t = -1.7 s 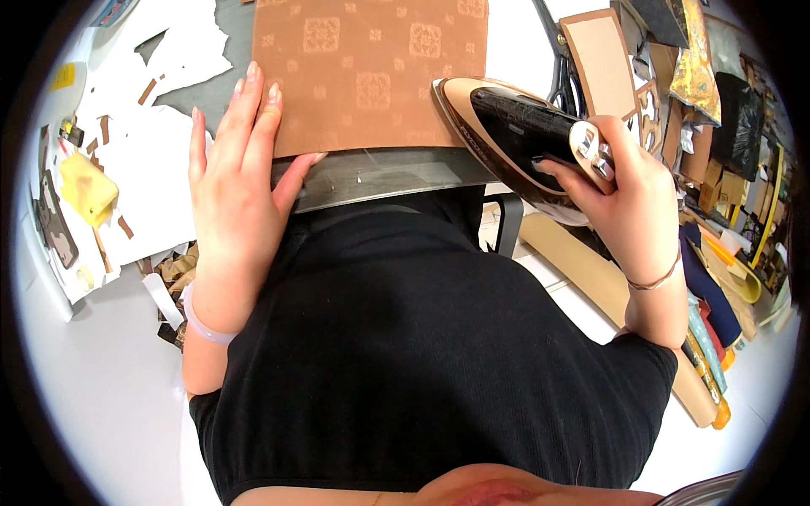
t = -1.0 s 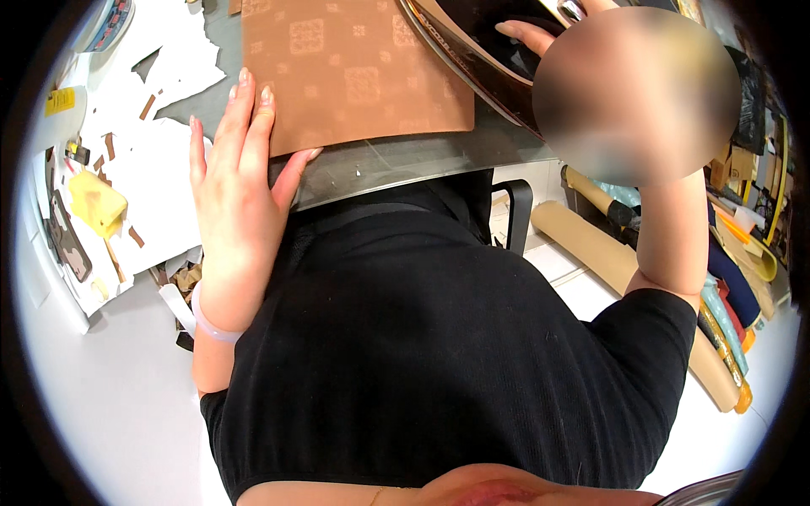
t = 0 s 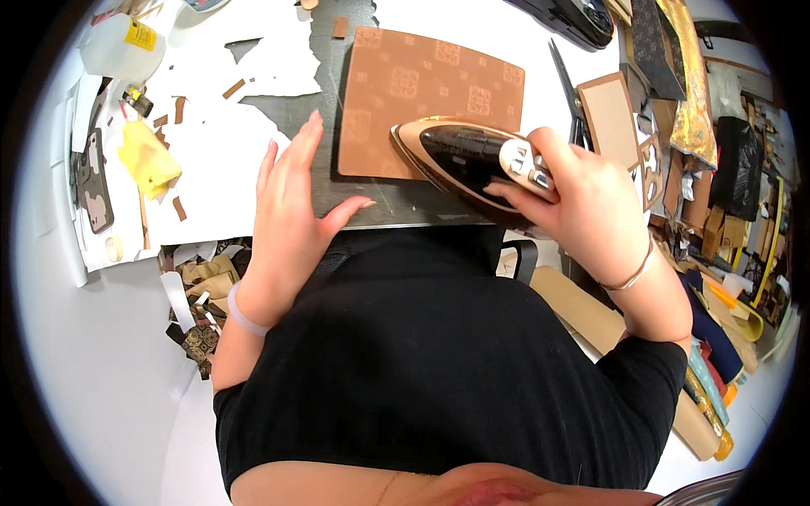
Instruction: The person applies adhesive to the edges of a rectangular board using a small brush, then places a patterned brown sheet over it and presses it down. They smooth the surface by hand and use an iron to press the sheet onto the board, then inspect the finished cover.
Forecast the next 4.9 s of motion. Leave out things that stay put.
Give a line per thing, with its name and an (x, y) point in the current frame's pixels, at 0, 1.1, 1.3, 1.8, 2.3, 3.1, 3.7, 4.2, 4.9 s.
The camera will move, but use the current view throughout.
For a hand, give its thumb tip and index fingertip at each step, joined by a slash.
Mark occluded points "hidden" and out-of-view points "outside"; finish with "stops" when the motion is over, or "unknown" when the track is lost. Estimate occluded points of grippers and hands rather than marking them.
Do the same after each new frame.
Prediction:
black and gold clothes iron: (475, 162) (381, 175) (457, 170) (632, 7) hidden hidden hidden hidden (605, 18)
board covered with patterned brown sheet: (430, 104) (430, 104) (430, 104) (430, 104) (430, 104) (445, 113) (435, 115) (433, 111) (433, 105)
left hand: (356, 195)/(324, 125) (215, 205)/(219, 173) (290, 192)/(274, 158) (360, 184)/(332, 125) (348, 181)/(331, 140) (324, 171)/(314, 138) (322, 162)/(314, 138) (334, 168)/(328, 138) (336, 170)/(332, 148)
right hand: (500, 182)/(534, 146) (419, 203)/(435, 157) (502, 187)/(522, 117) outside unknown

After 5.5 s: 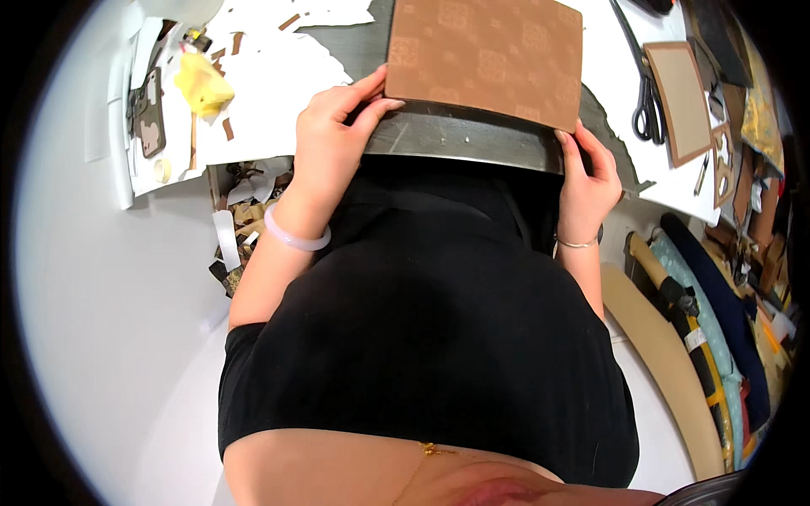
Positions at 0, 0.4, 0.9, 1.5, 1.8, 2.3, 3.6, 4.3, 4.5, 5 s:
board covered with patterned brown sheet: (486, 51) (489, 56) (475, 45) (524, 63) (531, 64) (528, 61) (517, 55) (517, 56) (520, 53) (514, 60)
left hand: (383, 105)/(382, 72) (387, 116)/(367, 64) (399, 111)/(358, 46) outside (421, 15)/outside (440, 93)/(428, 51) (460, 15)/outside (455, 17)/outside (455, 61)/(438, 4) (443, 139)/(436, 72)
right hand: (561, 138)/(573, 126) (583, 156)/(588, 145) (611, 56)/(604, 41) (590, 156)/(590, 126) (589, 154)/(599, 128) (559, 123)/(585, 94) (580, 53)/(587, 37) (579, 54)/(587, 37) (585, 82)/(605, 57) (541, 161)/(583, 105)

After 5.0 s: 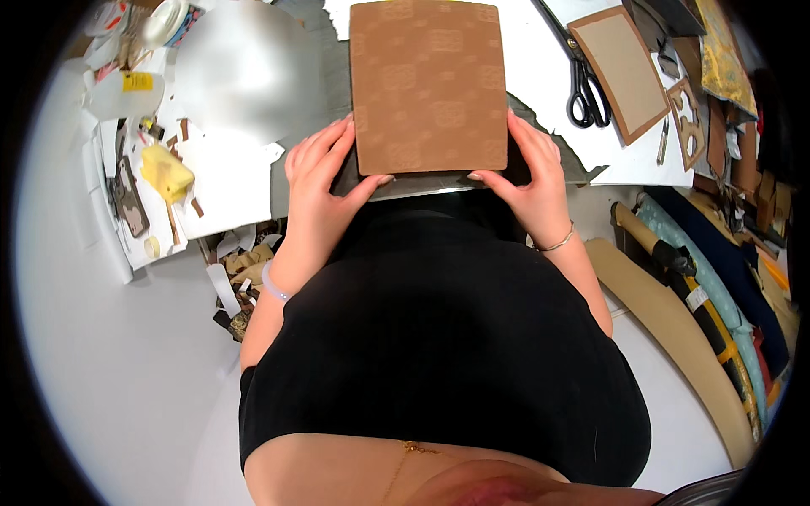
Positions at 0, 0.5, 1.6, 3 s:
board covered with patterned brown sheet: (428, 86) (421, 64) (406, 62) (398, 102)
left hand: (379, 179)/(355, 121) (309, 109)/(326, 85) (331, 89)/(332, 72) (351, 119)/(338, 96)
right hand: (479, 176)/(508, 111) (471, 165)/(497, 101) (410, 141)/(402, 104) (418, 136)/(404, 124)

